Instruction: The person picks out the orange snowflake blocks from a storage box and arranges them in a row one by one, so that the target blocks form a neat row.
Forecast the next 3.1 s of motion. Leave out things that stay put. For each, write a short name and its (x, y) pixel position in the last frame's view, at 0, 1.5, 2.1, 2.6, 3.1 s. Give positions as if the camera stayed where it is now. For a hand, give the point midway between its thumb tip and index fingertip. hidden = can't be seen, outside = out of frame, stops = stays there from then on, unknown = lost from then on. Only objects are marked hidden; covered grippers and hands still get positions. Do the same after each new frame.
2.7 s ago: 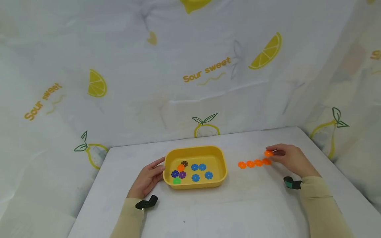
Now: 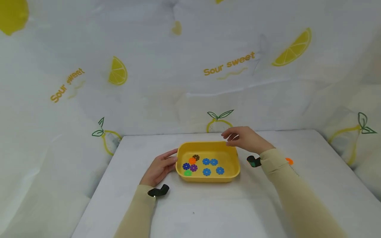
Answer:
orange snowflake block: (192, 161) (192, 160) (191, 158) (195, 152) (235, 144)
right hand: (229, 142) (195, 160) (194, 158) (199, 152) (240, 145)

